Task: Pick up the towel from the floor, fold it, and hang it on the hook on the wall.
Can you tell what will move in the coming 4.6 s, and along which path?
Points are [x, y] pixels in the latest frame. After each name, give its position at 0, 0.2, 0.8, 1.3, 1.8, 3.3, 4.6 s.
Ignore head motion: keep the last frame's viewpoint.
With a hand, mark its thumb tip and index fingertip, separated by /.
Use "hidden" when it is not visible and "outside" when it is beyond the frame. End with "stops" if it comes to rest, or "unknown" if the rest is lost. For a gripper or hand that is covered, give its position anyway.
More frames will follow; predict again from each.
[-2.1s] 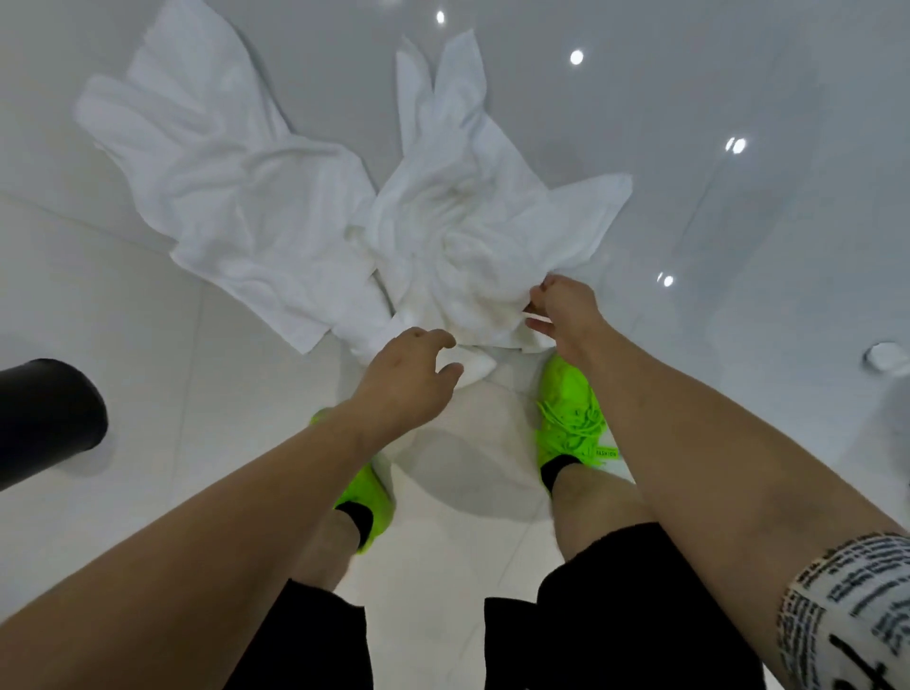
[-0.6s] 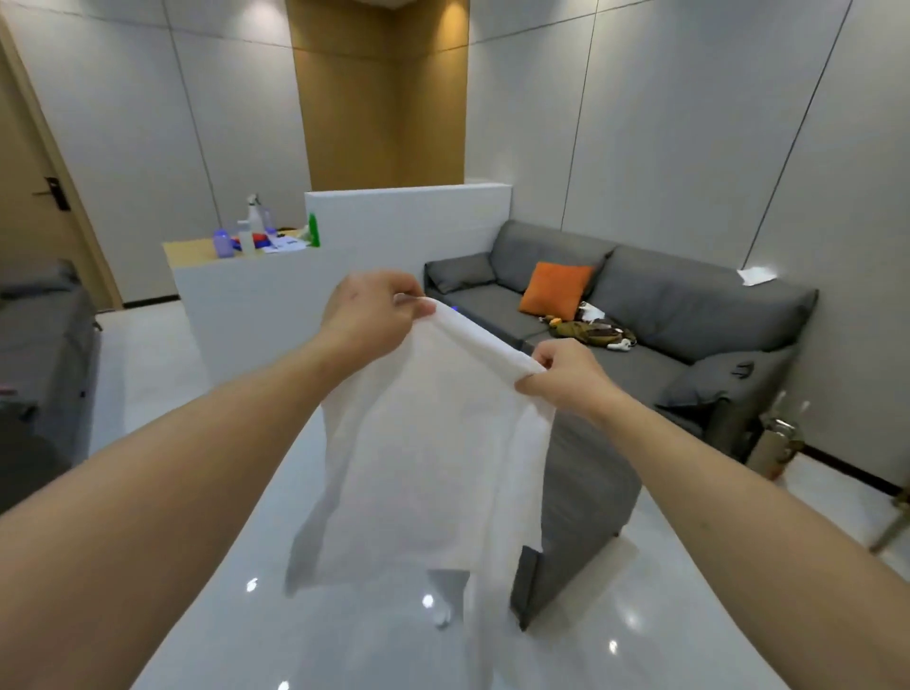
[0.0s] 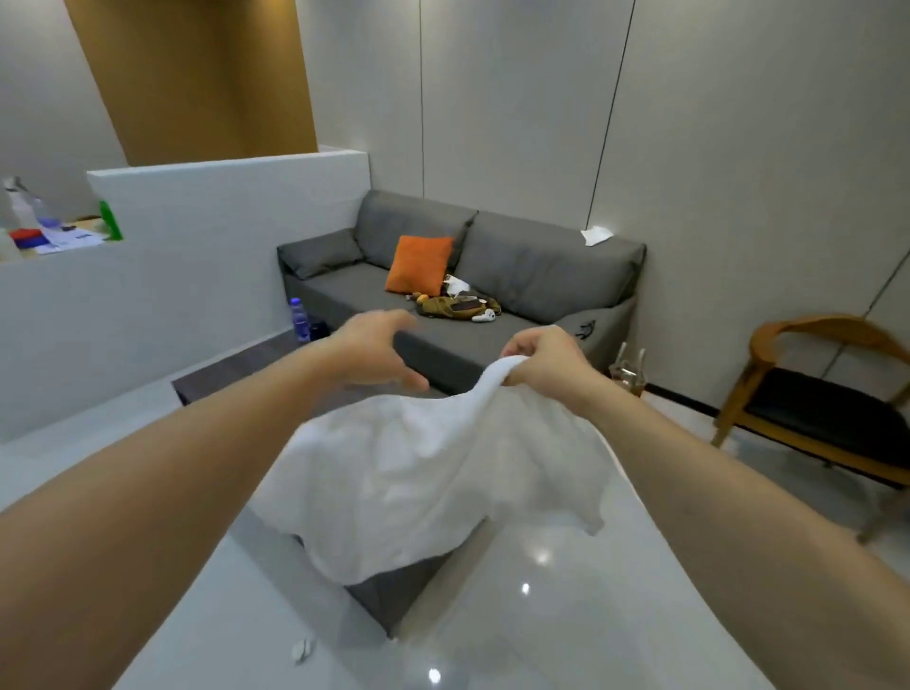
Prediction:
white hand towel: [427, 477] [524, 433] [516, 302] [455, 285] [421, 283] [309, 223] [400, 412]
left hand: [424, 384]/[417, 333] [523, 357]/[514, 347] [529, 254]/[534, 245] [426, 225]/[436, 222] [403, 243]/[399, 248] [232, 204]/[232, 209] [357, 441]/[361, 448]
right hand: [501, 381]/[501, 371] [507, 342]/[521, 334] [516, 237]/[522, 241] [420, 214]/[424, 213] [396, 245]/[407, 252] [358, 195]/[353, 195] [422, 376]/[425, 379]

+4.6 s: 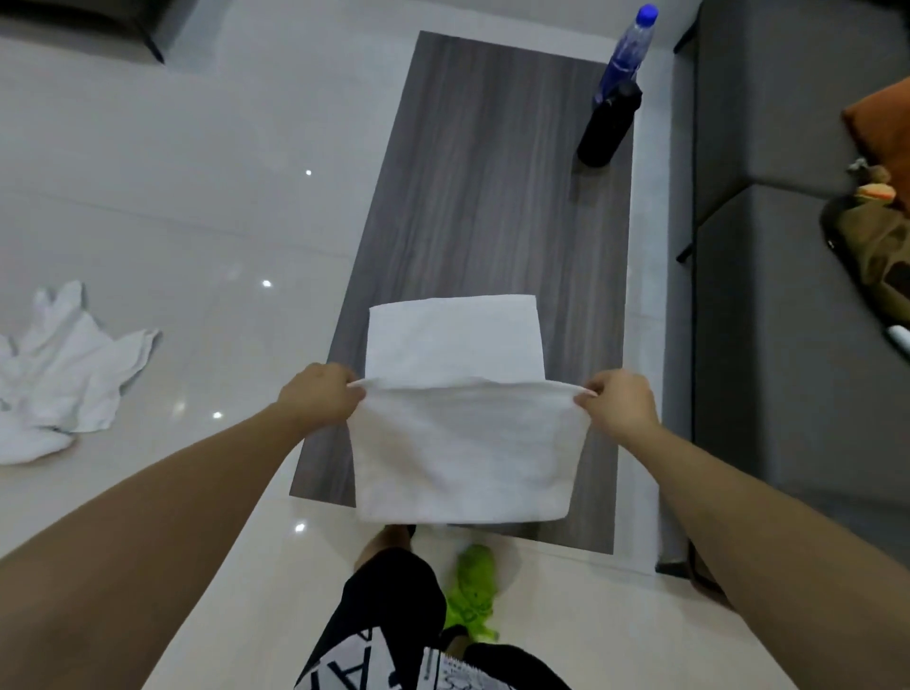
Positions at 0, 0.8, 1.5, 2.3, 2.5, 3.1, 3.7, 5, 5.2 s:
white hand towel: [462, 413] [456, 369] [461, 405] [457, 432] [451, 434] [364, 362] outside hidden hidden
left hand: [356, 386]/[351, 401] [375, 421]/[364, 423] [371, 498]/[372, 490] [350, 510]/[357, 494] [335, 479]/[343, 453] outside/[15, 230] unknown
right hand: [580, 395]/[581, 400] [531, 431]/[544, 430] [551, 478]/[548, 467] [561, 494]/[563, 471] [575, 490]/[559, 461] [604, 192]/[602, 201] unknown

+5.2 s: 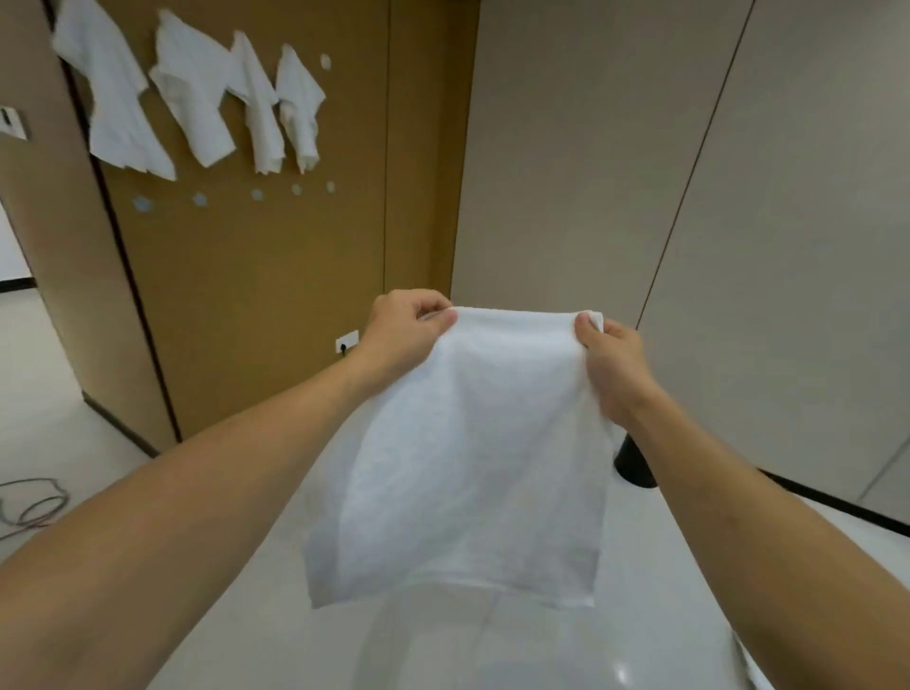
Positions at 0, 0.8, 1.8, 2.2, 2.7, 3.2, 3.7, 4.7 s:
white hand towel: [469, 455] [368, 292] [381, 206] [371, 173] [342, 122] [336, 116] [337, 131] [343, 114]
left hand: [452, 310]/[458, 324] [355, 217]/[356, 222] [379, 158]/[375, 165] [367, 129]/[358, 134] [335, 65]/[333, 62] [329, 59]/[329, 57] [342, 78]/[333, 75] [356, 144]/[340, 137]
right hand: [579, 321]/[568, 349] [359, 216]/[360, 231] [382, 156]/[382, 162] [372, 125]/[372, 130] [343, 66]/[345, 68] [334, 61]/[336, 65] [342, 87]/[332, 83] [344, 158]/[340, 151]

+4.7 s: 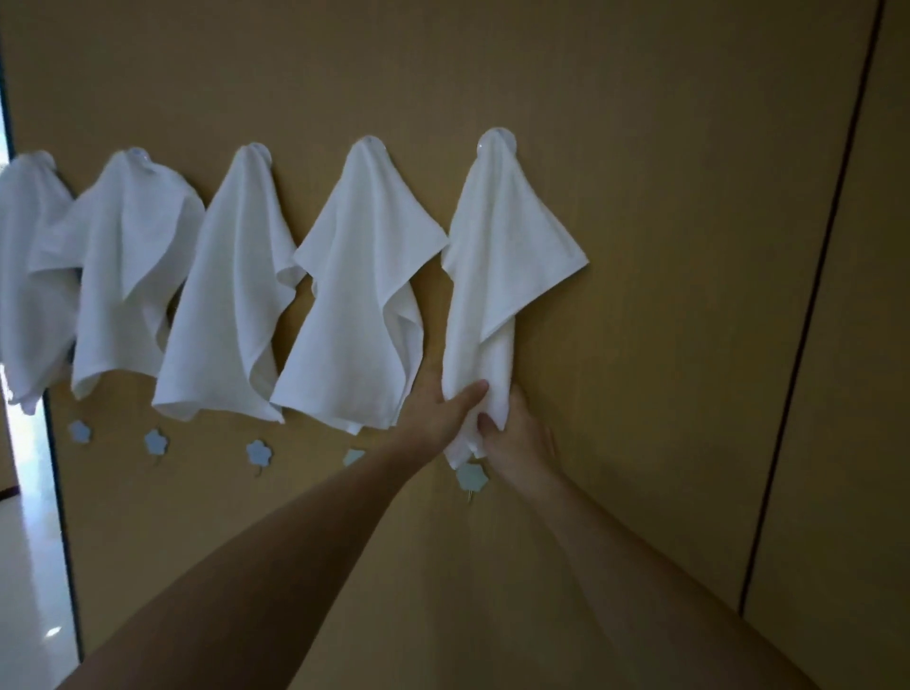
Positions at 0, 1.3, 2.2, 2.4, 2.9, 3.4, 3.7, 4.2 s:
right hand: [478, 409]/[503, 382] outside unknown

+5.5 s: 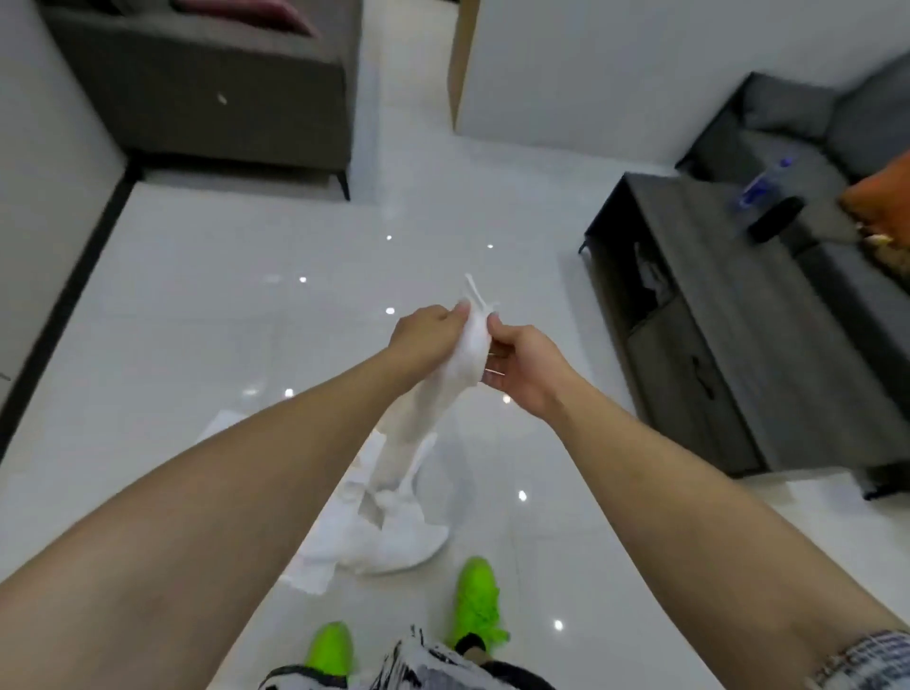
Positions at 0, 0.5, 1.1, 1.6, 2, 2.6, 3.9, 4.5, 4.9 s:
white hand towel: [434, 391] [562, 390] outside outside outside outside outside outside outside
left hand: [462, 298]/[464, 328] [697, 298]/[688, 315] outside outside outside outside outside outside outside
right hand: [488, 321]/[466, 333] [682, 305]/[640, 295] outside outside outside outside outside outside outside

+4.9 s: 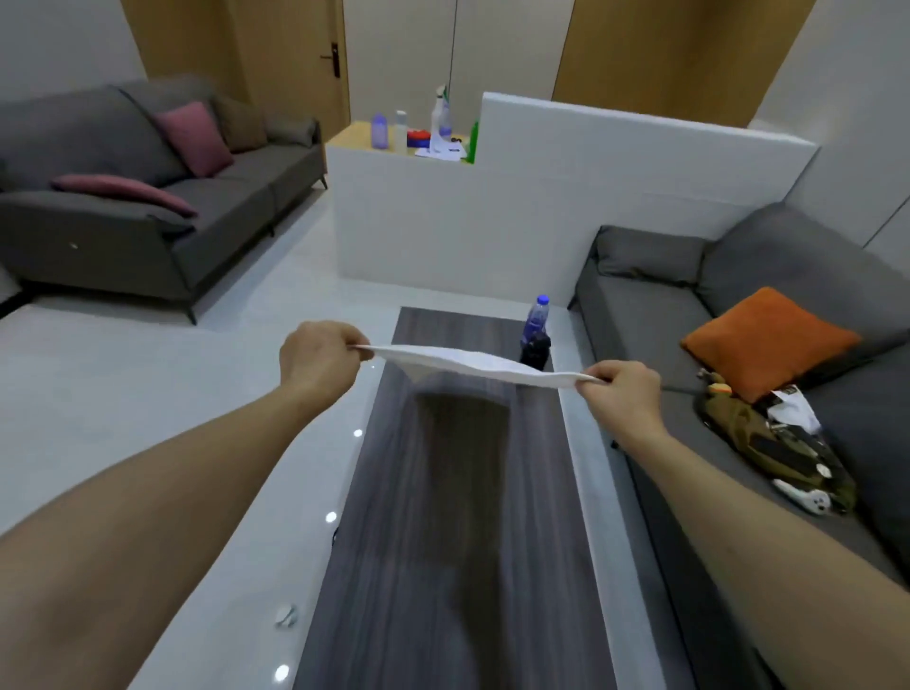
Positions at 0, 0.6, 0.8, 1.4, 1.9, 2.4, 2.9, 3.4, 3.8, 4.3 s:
white hand towel: [469, 366] [464, 581] [457, 580] [453, 510] [454, 537] [465, 555] [467, 581] [460, 634] [447, 618] outside
left hand: [357, 345]/[367, 351] [363, 624]/[361, 639] [364, 582]/[359, 598] [389, 465]/[389, 470] [387, 613]/[363, 616] [384, 651]/[366, 653] outside/[451, 678] outside [394, 514]/[403, 519] outside
right hand: [584, 384]/[577, 385] [577, 651]/[565, 652] [559, 614]/[556, 626] [520, 487]/[532, 485] [526, 624]/[538, 634] [551, 658]/[563, 657] outside/[475, 671] outside [447, 497]/[463, 508] outside

